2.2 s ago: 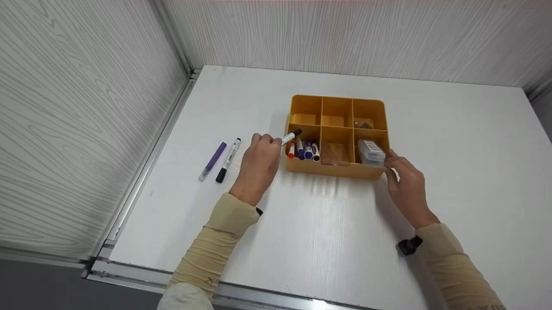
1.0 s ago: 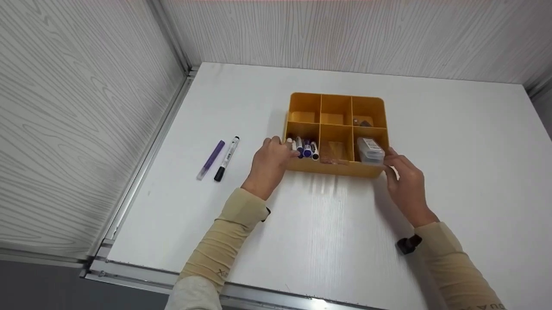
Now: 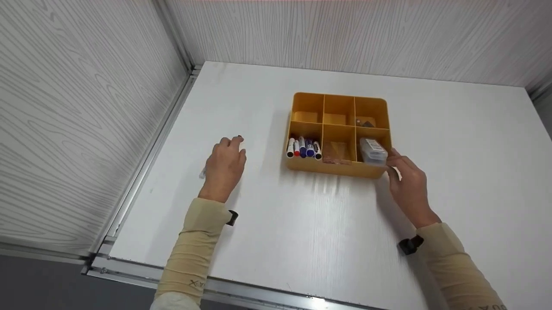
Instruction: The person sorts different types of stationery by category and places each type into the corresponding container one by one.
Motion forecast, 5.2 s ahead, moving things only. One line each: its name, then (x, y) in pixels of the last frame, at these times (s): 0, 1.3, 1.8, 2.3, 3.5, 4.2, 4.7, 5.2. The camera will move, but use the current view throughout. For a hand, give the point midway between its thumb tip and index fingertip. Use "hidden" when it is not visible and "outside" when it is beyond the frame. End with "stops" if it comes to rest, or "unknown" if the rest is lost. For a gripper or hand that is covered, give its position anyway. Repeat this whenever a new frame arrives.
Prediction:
white marker with black cap: hidden (230, 157) (230, 157) (235, 154) (271, 138) (296, 138) (300, 142) (298, 138)
left hand: (240, 142) (220, 166) (220, 170) (224, 167) (255, 148) (280, 141) (291, 145) (297, 146)

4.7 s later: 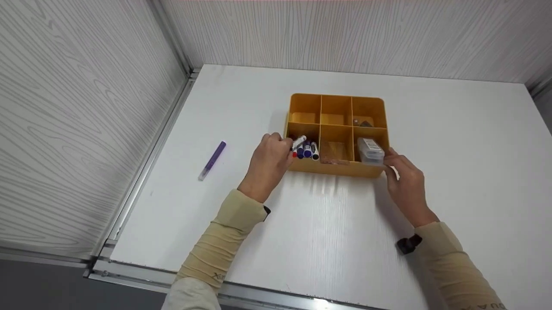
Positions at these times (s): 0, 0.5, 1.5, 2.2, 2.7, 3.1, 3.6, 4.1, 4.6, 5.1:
purple pen with clear cap: (212, 161) (212, 161) (212, 161) (212, 161) (212, 161) (212, 161) (207, 162) (207, 161) (201, 160) (213, 151)
left hand: (288, 146) (294, 147) (297, 145) (255, 140) (216, 145) (204, 156) (199, 167) (199, 172) (199, 172) (208, 164)

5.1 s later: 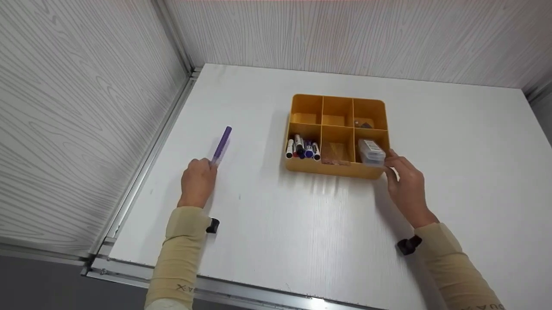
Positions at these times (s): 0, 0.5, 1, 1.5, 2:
purple pen with clear cap: (220, 149) (243, 135) (266, 139) (295, 136) (310, 144)
left hand: (209, 163) (229, 152) (246, 139) (278, 141) (298, 147)

